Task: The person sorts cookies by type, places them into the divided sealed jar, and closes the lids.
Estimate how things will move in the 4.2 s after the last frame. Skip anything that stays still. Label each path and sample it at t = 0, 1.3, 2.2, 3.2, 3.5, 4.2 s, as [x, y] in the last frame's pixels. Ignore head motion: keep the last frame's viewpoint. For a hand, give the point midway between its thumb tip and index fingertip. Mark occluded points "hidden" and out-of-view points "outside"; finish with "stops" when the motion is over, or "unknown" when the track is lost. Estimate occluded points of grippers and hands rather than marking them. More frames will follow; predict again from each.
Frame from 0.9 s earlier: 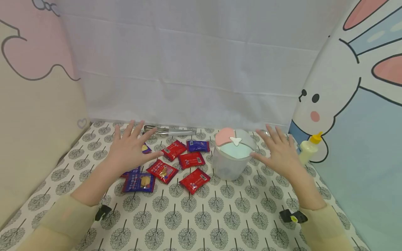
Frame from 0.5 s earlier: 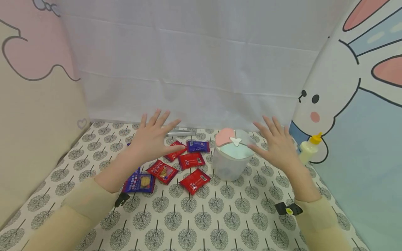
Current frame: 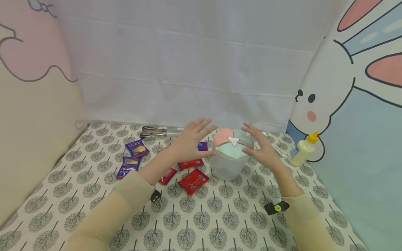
red cookie packet: [193, 181] [193, 181] [195, 181] [195, 173] [204, 154] [234, 132]
left hand: [215, 139] [226, 136] [199, 173] [199, 169] [204, 149] [231, 128]
right hand: [241, 139] [242, 143] [241, 148] stops

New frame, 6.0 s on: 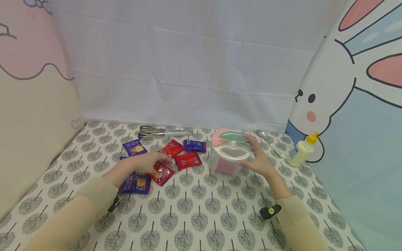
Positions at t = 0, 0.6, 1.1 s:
red cookie packet: [161, 174] [162, 169] [178, 150]
left hand: [166, 170] [167, 167] [180, 148]

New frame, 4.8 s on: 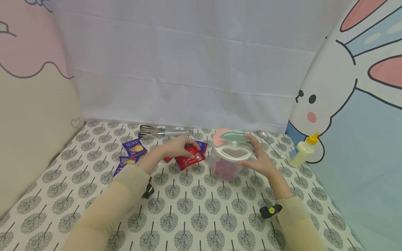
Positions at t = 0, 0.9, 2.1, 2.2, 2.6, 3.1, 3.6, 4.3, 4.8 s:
red cookie packet: [190, 158] [216, 136] [235, 154] [231, 157] stops
left hand: [196, 154] [217, 129] [231, 158] [229, 160] [219, 154] [188, 144] [174, 143] [175, 151] [177, 148]

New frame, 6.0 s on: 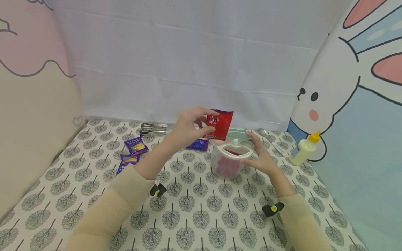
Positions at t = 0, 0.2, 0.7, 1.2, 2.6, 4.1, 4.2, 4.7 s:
red cookie packet: [218, 125] [230, 127] [243, 139] [240, 149] hidden hidden hidden hidden
left hand: [216, 123] [226, 125] [239, 136] [236, 151] [226, 152] [224, 145] [224, 144] [221, 152]

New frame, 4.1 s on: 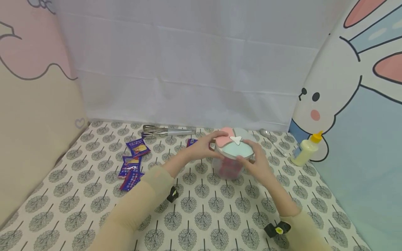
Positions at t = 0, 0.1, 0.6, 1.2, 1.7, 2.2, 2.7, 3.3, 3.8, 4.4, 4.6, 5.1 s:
left hand: [225, 145] [226, 145] [222, 153] [218, 143] [222, 144] [222, 147] [219, 155] [228, 153] [228, 147] [221, 138] [213, 135] [203, 141]
right hand: [240, 148] [241, 146] [247, 146] [248, 141] [242, 148] [247, 147] [246, 146] [239, 156] [239, 151] stops

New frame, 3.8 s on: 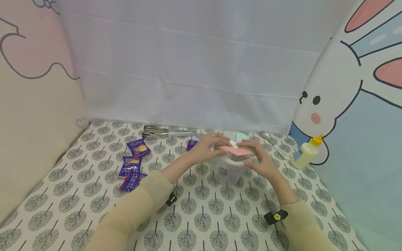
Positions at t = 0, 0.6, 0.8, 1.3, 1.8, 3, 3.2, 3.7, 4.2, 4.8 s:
purple cookie packet: [192, 145] [192, 145] [192, 145] [192, 145] [201, 148] [203, 131] [211, 127] [238, 139] [238, 149] [228, 172]
left hand: [228, 148] [221, 139] [213, 137] [204, 143] [201, 150] [203, 130] [210, 126] [232, 137] [230, 153] [200, 156]

